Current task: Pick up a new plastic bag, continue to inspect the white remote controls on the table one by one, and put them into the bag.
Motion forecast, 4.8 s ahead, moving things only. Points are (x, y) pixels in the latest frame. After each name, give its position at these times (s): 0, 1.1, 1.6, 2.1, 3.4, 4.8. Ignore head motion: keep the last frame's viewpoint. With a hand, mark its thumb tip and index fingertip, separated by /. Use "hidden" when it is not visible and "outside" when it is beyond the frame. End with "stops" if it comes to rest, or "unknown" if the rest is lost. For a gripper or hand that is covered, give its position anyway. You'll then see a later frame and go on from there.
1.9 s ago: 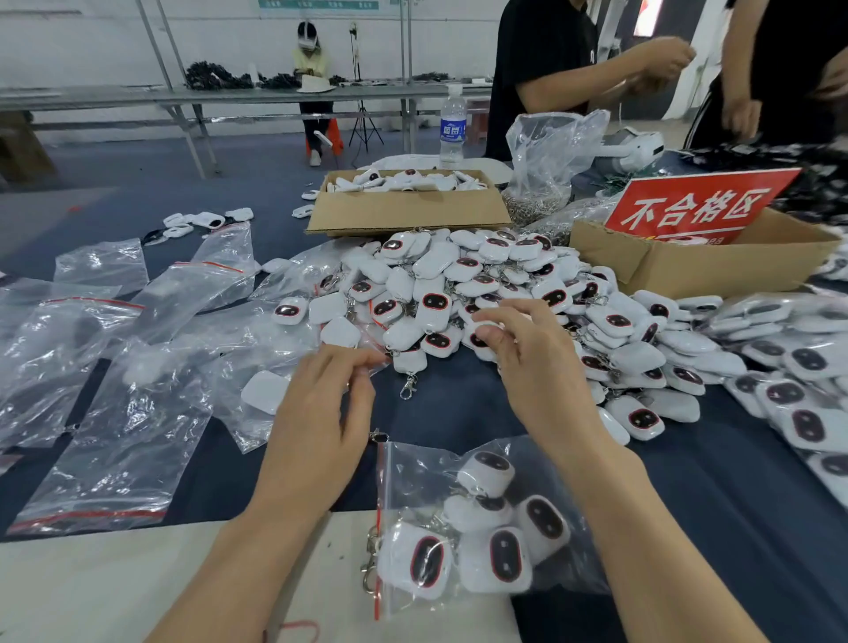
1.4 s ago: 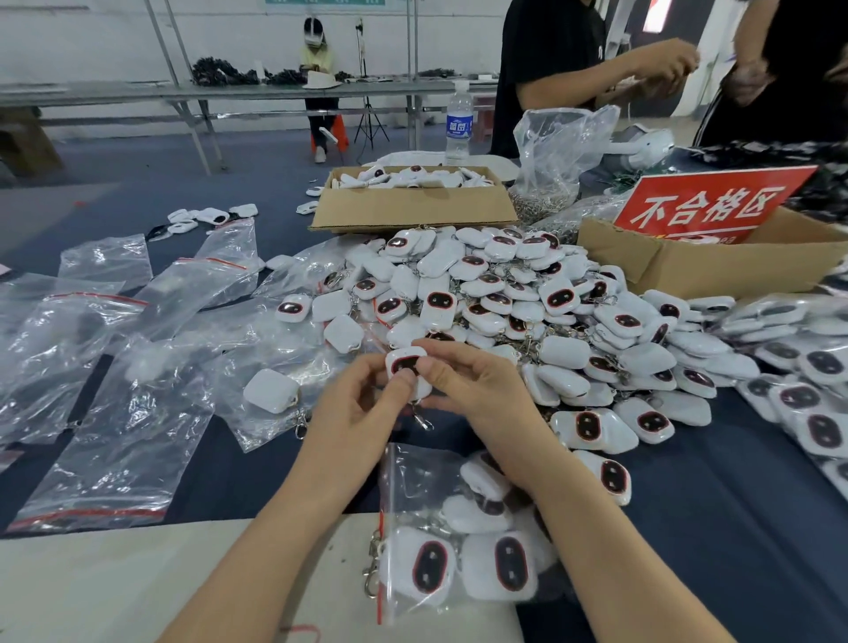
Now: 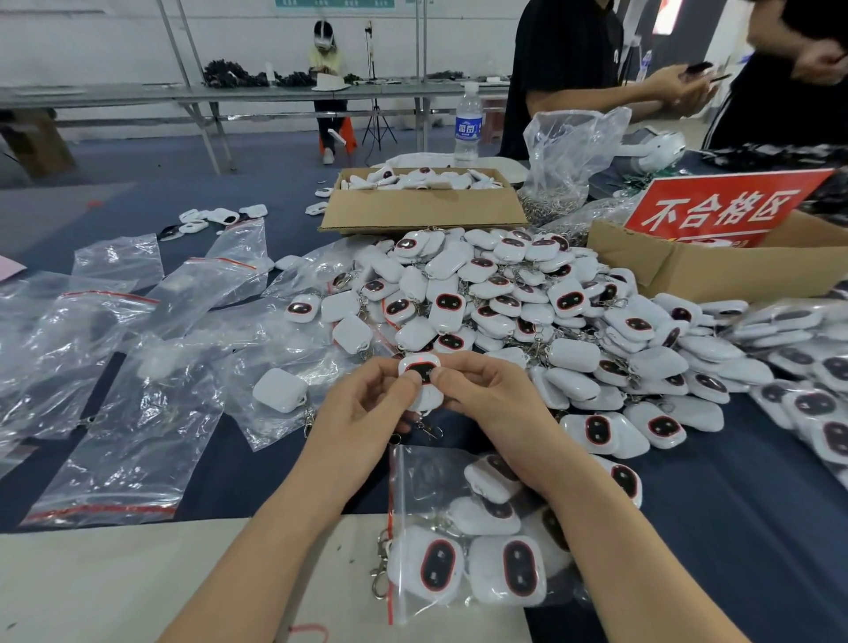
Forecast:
white keychain remote control: (421, 379) (420, 369) (426, 378) (423, 377) (415, 361) (423, 373)
left hand: (415, 372)/(425, 376) (424, 374)/(419, 360) (421, 384)/(420, 377) (419, 381)/(433, 366) (396, 379)/(403, 331) (427, 384)/(428, 358)
right hand: (431, 372)/(418, 365) (431, 361)/(417, 344) (441, 372)/(433, 360) (439, 375)/(439, 362) (414, 382)/(422, 329) (435, 365)/(422, 363)

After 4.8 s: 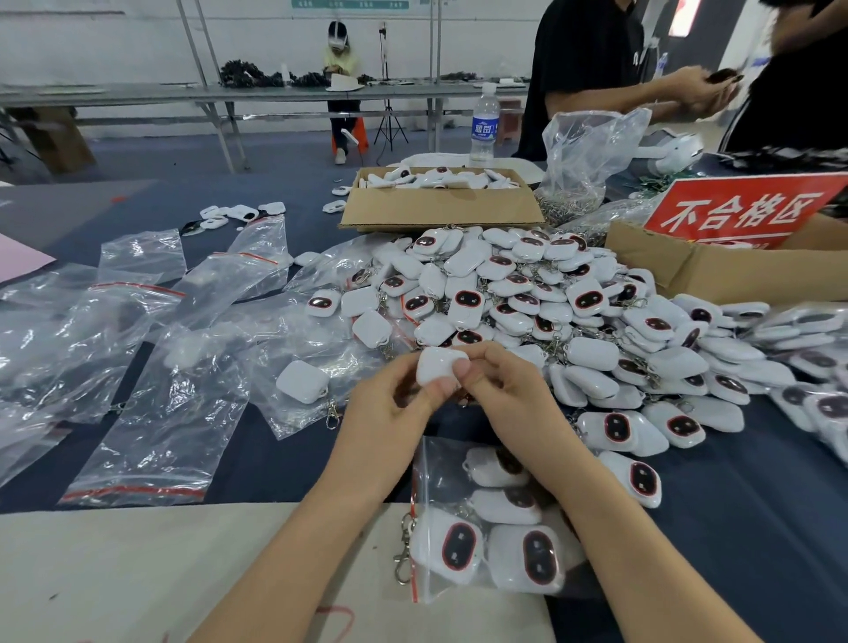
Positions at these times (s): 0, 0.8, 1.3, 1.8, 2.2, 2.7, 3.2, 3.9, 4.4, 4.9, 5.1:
clear zip bag with red seal: (506, 521) (506, 521) (518, 515) (518, 510) (516, 510) (502, 494) stops
white keychain remote control: (441, 367) (392, 459) (413, 442) (444, 447) (461, 452) stops
white keychain remote control: (302, 381) (302, 381) (302, 381) (302, 381) (302, 381) (302, 381) hidden hidden (409, 348) (435, 372) (441, 378)
left hand: (448, 377)/(449, 352) (376, 468)/(419, 433) (403, 448)/(424, 410) (434, 457)/(429, 428) (452, 477)/(425, 476) (382, 439)/(398, 444) (351, 386)/(340, 373) (350, 362)/(335, 395) (423, 357)/(425, 316) (431, 371)/(433, 346) (437, 373)/(446, 357)
right hand: (455, 359)/(443, 357) (430, 417)/(421, 418) (434, 417)/(418, 413) (433, 405)/(425, 407) (414, 412)/(407, 419) (466, 349)/(450, 339) (505, 363)/(516, 322) (489, 359)/(495, 349) (480, 326)/(467, 313) (443, 375)/(439, 354) (445, 368)/(443, 356)

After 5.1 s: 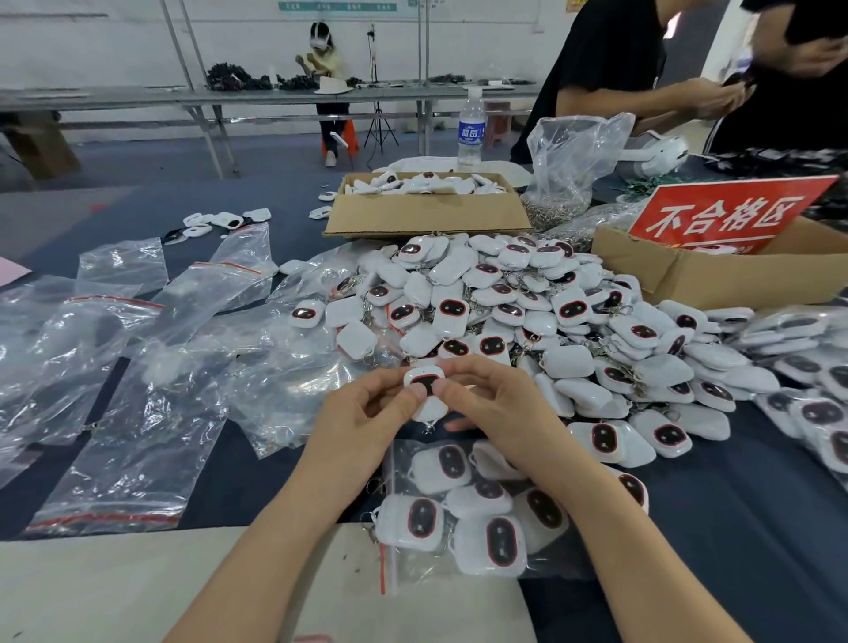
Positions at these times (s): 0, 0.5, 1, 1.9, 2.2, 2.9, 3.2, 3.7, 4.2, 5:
white keychain remote control: (425, 392) (426, 397) (426, 397) (428, 393) (431, 384) (438, 395) (442, 380) (433, 386) (433, 393) (433, 385)
left hand: (421, 387)/(430, 370) (421, 391)/(428, 378) (422, 394)/(427, 377) (436, 403)/(436, 376) (433, 392)/(438, 379) (441, 406)/(444, 397) (433, 387)/(431, 362) (423, 391)/(434, 366) (417, 391)/(437, 369) (417, 385)/(433, 366)
right hand: (430, 381)/(426, 370) (430, 386)/(425, 374) (434, 387)/(429, 379) (438, 385)/(433, 375) (442, 377)/(435, 346) (455, 395)/(441, 386) (458, 391)/(444, 378) (443, 399)/(428, 357) (445, 382)/(427, 368) (448, 381)/(427, 360)

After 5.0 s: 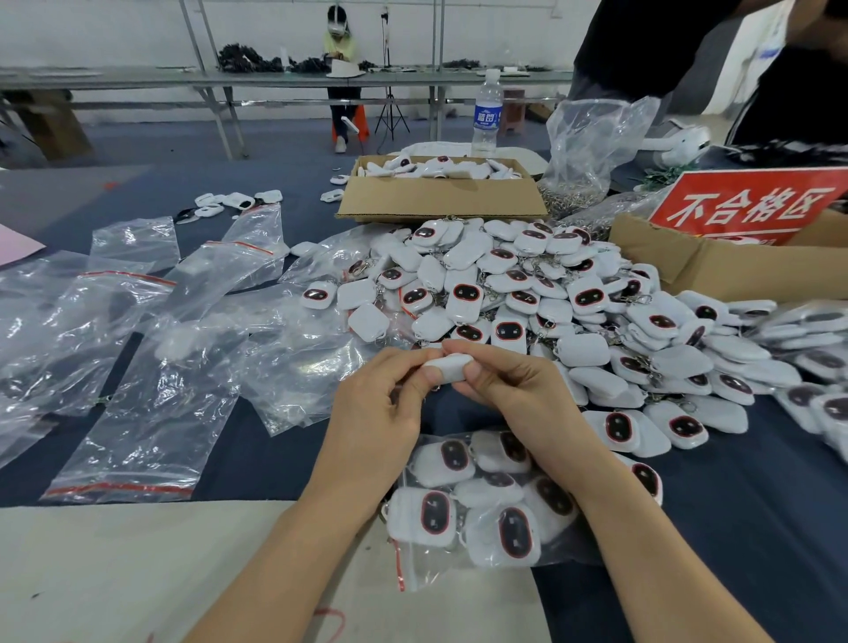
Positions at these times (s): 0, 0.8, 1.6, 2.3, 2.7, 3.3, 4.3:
white keychain remote control: (448, 367) (443, 373) (442, 371) (446, 374) (365, 422) (396, 476) (448, 485)
left hand: (431, 367)/(448, 349) (441, 374)/(441, 365) (423, 351)/(443, 348) (434, 355)/(434, 394) (354, 400)/(366, 396) (383, 456)/(380, 455) (389, 458)/(415, 410)
right hand: (462, 365)/(443, 341) (455, 369)/(444, 351) (445, 376)/(436, 342) (462, 354)/(454, 381) (445, 377)/(430, 386) (417, 431)/(399, 415) (469, 338)/(452, 327)

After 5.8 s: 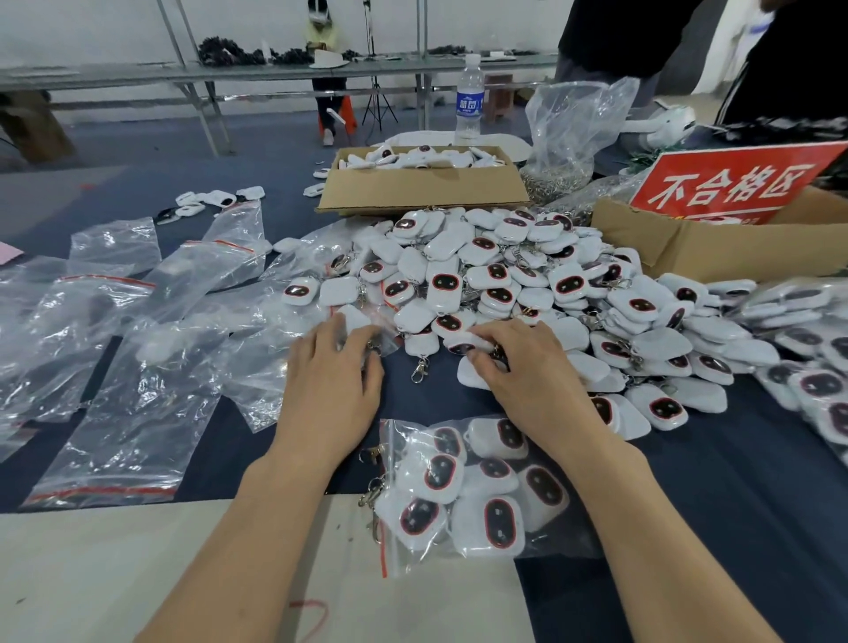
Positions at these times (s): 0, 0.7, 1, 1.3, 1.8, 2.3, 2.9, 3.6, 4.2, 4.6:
white keychain remote control: (468, 342) (426, 343) (428, 339) (433, 340) (437, 353) (438, 353) (437, 354) (438, 352) stops
left hand: (371, 352)/(371, 330) (420, 331)/(432, 334) (421, 332)/(433, 316) (422, 333)/(435, 327) (429, 342)/(451, 337) (430, 344)/(448, 339) (441, 366)/(446, 342) (441, 363)/(448, 345) (446, 360)/(444, 348) (444, 352)/(447, 336)
right hand: (475, 347)/(472, 332) (435, 352)/(431, 324) (444, 331)/(434, 324) (447, 335)/(441, 325) (447, 348)/(440, 343) (448, 341)/(446, 341) (450, 344)/(450, 339) (452, 344)/(449, 338) (453, 352)/(446, 340) (452, 354)/(444, 337)

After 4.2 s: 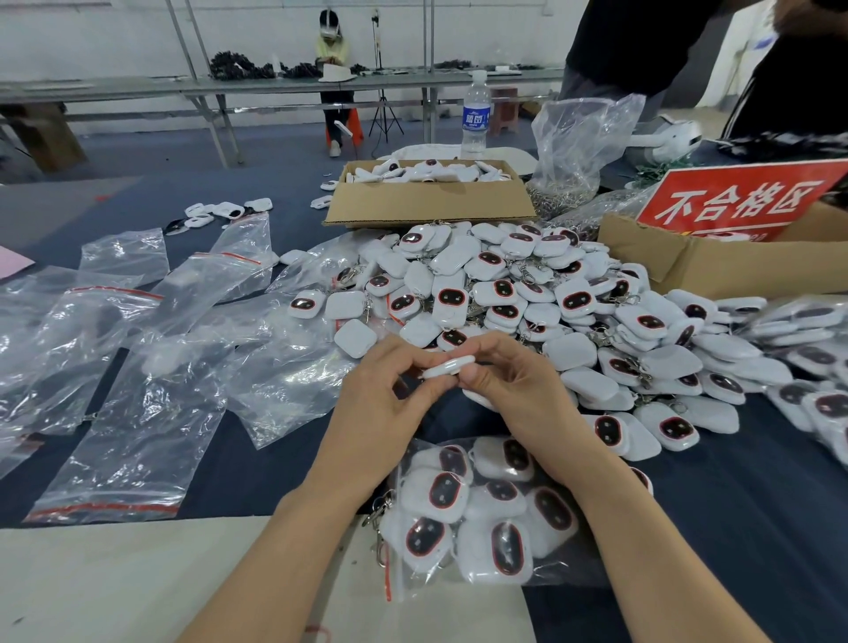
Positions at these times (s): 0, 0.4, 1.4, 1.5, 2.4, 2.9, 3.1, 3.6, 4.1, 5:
white keychain remote control: (448, 366) (446, 363) (440, 365) (441, 366) (443, 366) (429, 366) (428, 369) (435, 372) (448, 365) (315, 501)
left hand: (452, 376)/(450, 364) (450, 368)/(453, 353) (432, 373)/(444, 346) (432, 375)/(448, 347) (438, 375)/(450, 348) (431, 364)/(429, 351) (438, 368)/(430, 359) (425, 362)/(441, 358) (427, 348)/(447, 356) (312, 514)/(315, 480)
right hand: (459, 368)/(452, 356) (458, 370)/(450, 353) (457, 371)/(454, 352) (458, 372)/(457, 354) (458, 374)/(453, 358) (454, 374)/(442, 345) (453, 375)/(440, 344) (441, 379)/(439, 354) (456, 369)/(458, 355) (475, 356)/(448, 351)

